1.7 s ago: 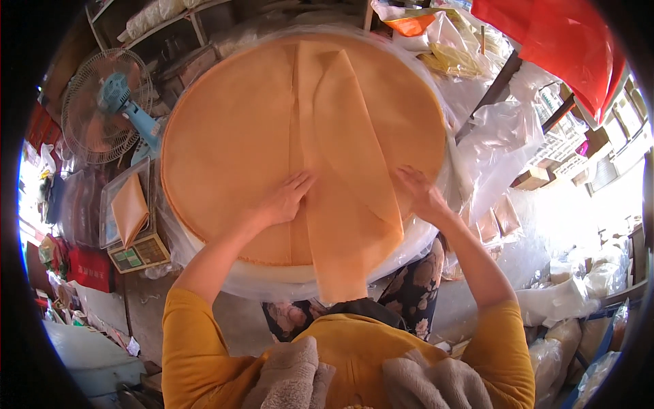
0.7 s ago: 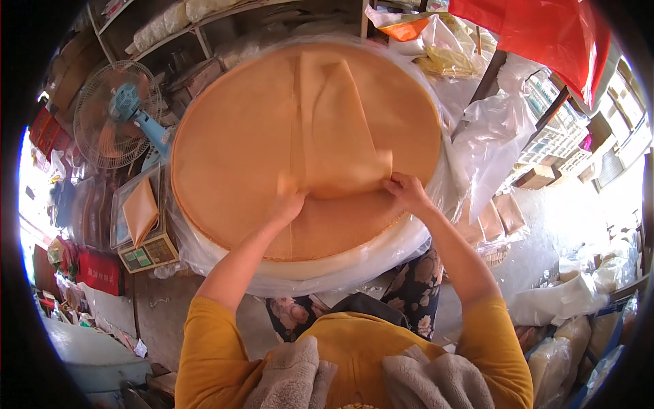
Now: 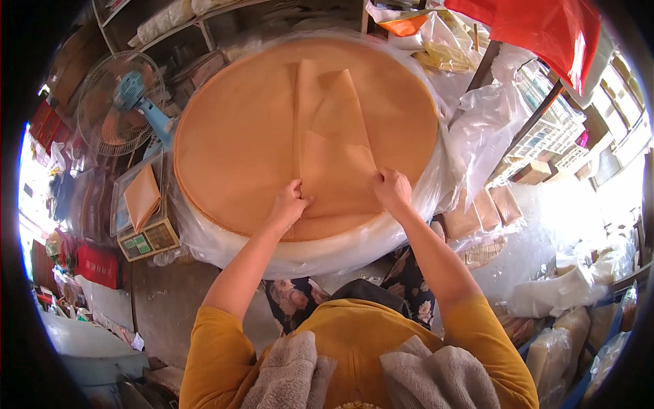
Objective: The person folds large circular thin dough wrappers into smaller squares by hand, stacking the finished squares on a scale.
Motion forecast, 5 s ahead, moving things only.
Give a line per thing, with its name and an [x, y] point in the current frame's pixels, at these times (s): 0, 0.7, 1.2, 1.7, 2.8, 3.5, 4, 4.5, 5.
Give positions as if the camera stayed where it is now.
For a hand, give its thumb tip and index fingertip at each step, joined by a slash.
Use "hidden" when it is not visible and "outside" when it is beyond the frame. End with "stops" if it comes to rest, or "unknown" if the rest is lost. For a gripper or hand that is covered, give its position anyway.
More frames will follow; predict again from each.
left hand: [313, 198]/[304, 183] [333, 188]/[323, 163] [304, 120]/[297, 117] [304, 121]/[302, 119] [305, 182]/[300, 171] [306, 209]/[319, 193] [299, 178]/[295, 168] [331, 148]/[321, 130] [325, 152]/[315, 132]
right hand: [376, 173]/[380, 178] [355, 182]/[363, 161] [364, 117]/[370, 113] [364, 113]/[363, 111] [362, 148]/[368, 141] [381, 184]/[358, 169] [364, 159]/[371, 158] [358, 149]/[363, 131] [336, 149]/[337, 132]

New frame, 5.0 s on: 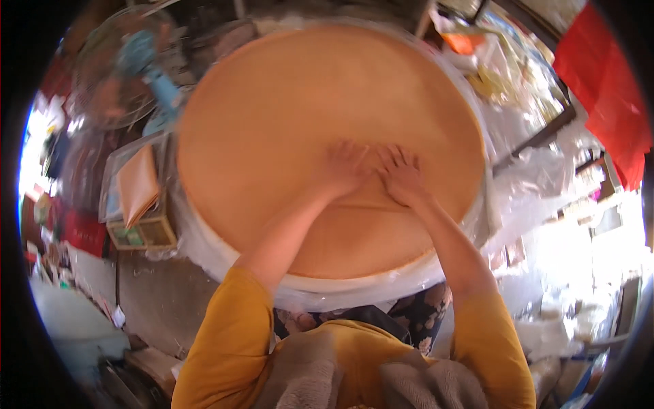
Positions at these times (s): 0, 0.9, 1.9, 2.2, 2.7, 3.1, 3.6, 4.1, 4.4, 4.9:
thin orange dough wrapper: [372, 176] [222, 164] [139, 176] stops
thin orange dough wrapper: [327, 138] [327, 138] [327, 138] [327, 138] [327, 138] [327, 138] [328, 121] [303, 19] [339, 117] [359, 128]
left hand: [370, 172]/[362, 145] [207, 211]/[194, 198] [256, 240]/[255, 225] [292, 264]/[293, 255] [291, 260]/[288, 258] [285, 245]/[286, 244] [276, 203]/[266, 180] [284, 204]/[270, 173] [226, 169]/[205, 153] [309, 215]/[299, 188]
right hand: [382, 170]/[386, 150] [399, 230]/[402, 211] outside outside [422, 408]/outside [321, 258]/[318, 238] [283, 185]/[286, 170] [330, 3]/outside [480, 200]/[466, 187] [410, 230]/[402, 211]

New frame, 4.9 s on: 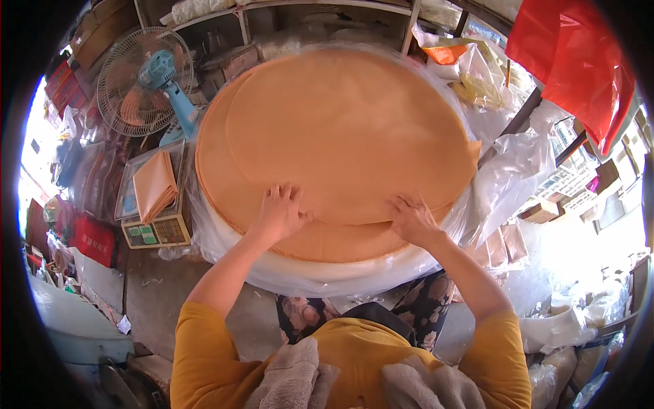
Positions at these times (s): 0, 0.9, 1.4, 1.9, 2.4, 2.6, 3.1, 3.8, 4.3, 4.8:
thin orange dough wrapper: [347, 138] [332, 143] [329, 147] [332, 154] [333, 181] [331, 185] [323, 185] [332, 178] [331, 173] [367, 185]
left hand: [306, 212]/[296, 189] [300, 172]/[292, 154] [296, 181]/[294, 166] [225, 159]/[224, 145] [252, 130]/[256, 111] [236, 130]/[240, 116] [213, 126]/[216, 120] [308, 151]/[307, 129] [322, 198]/[327, 171] [326, 220]/[339, 197]
right hand: [399, 221]/[390, 204] [407, 183]/[415, 189] [364, 197]/[360, 182] [426, 191]/[425, 175] [433, 149]/[431, 136] [447, 154]/[448, 144] [454, 177]/[437, 164] [378, 171]/[367, 153] [435, 174]/[435, 166] [413, 221]/[406, 205]

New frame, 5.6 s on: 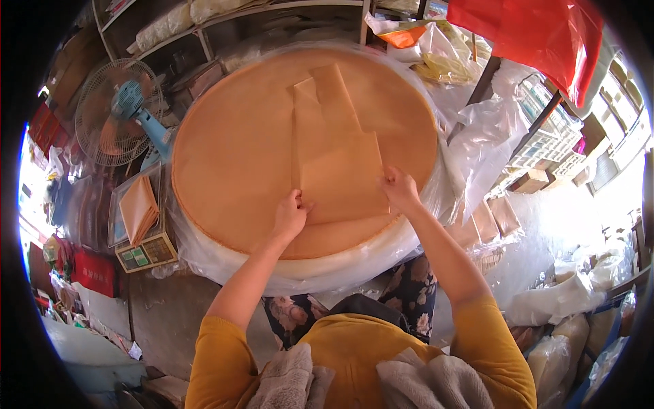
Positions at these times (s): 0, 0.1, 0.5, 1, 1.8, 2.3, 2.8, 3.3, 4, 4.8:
thin orange dough wrapper: [335, 153] [334, 154] [332, 156] [332, 164] [352, 144] [332, 154] [332, 152] [336, 142] [330, 173] [337, 194]
left hand: [312, 202]/[302, 199] [311, 202]/[302, 196] [311, 203]/[302, 195] [325, 214]/[312, 187] [336, 220]/[329, 193] [323, 197]/[314, 174] [294, 138]/[294, 134] [299, 136]/[298, 136] [328, 214]/[320, 181] [307, 249]/[328, 230]
right hand: [377, 182]/[386, 183] [370, 171]/[379, 173] [366, 163]/[369, 167] [366, 180]/[367, 179] [344, 193]/[350, 170] [335, 178]/[346, 160] [360, 127]/[365, 123] [360, 128]/[360, 126] [366, 187]/[373, 167] [386, 217]/[370, 204]

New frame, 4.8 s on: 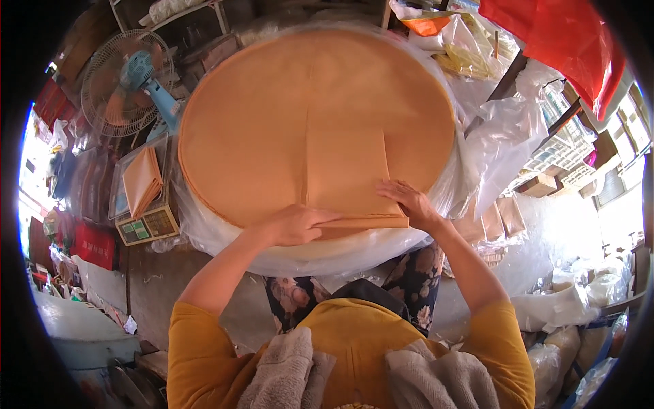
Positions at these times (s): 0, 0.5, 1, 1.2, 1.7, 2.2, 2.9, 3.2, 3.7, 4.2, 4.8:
thin orange dough wrapper: [349, 176] [343, 157] [349, 153] [343, 163] [343, 182] [197, 172] [145, 176] [139, 183] stops
thin orange dough wrapper: [305, 128] [305, 128] [305, 128] [305, 128] [305, 128] [305, 128] [305, 128] [305, 128] [305, 128] [292, 125] [247, 67]
left hand: [313, 231]/[336, 213] [310, 182]/[302, 169] [346, 168]/[333, 144] [344, 171]/[330, 150] [332, 199]/[316, 170] [221, 168]/[213, 140] [132, 185]/[125, 185] [159, 175]/[150, 166] [198, 189]/[185, 170] [255, 201]/[251, 181] [280, 192]/[262, 169]
right hand: [395, 203]/[380, 189] [382, 167]/[389, 167] [365, 155]/[363, 129] [357, 160]/[352, 140] [374, 167]/[372, 148] [261, 123]/[237, 107] [421, 191]/[418, 170] [366, 194]/[362, 182] [286, 228]/[289, 221] [256, 195]/[257, 171] [237, 52]/[238, 34]

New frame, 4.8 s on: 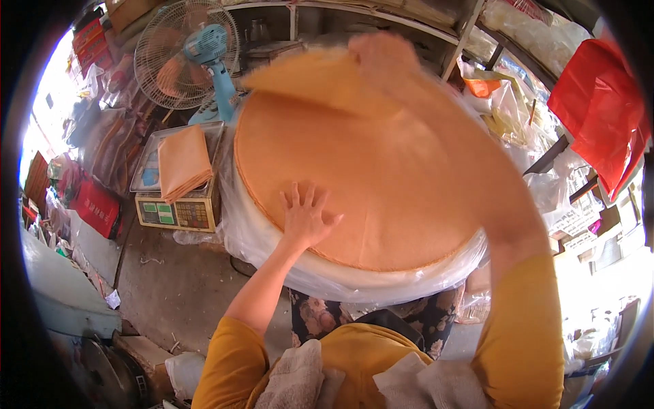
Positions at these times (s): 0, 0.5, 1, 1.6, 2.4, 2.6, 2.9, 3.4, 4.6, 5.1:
thin orange dough wrapper: [342, 87] [380, 139] [402, 144] [352, 160] [361, 151] [369, 155] [363, 158] [355, 183] [351, 190] [358, 195]
left hand: [342, 217]/[326, 190] [280, 173]/[265, 150] [358, 166]/[358, 152] [322, 236]/[328, 194] [353, 201]/[347, 180] [355, 203]/[348, 181] [292, 179]/[285, 162] [292, 128]/[295, 116] [263, 110]/[269, 105] [246, 115]/[255, 105]
right hand: [364, 75]/[367, 56] [490, 208]/[475, 194] [404, 226]/[403, 206] [422, 226]/[416, 218] [415, 191]/[422, 194] [406, 201]/[406, 191] [441, 208]/[440, 195] [459, 184]/[460, 171] [495, 182]/[497, 178] [495, 204]/[481, 185]

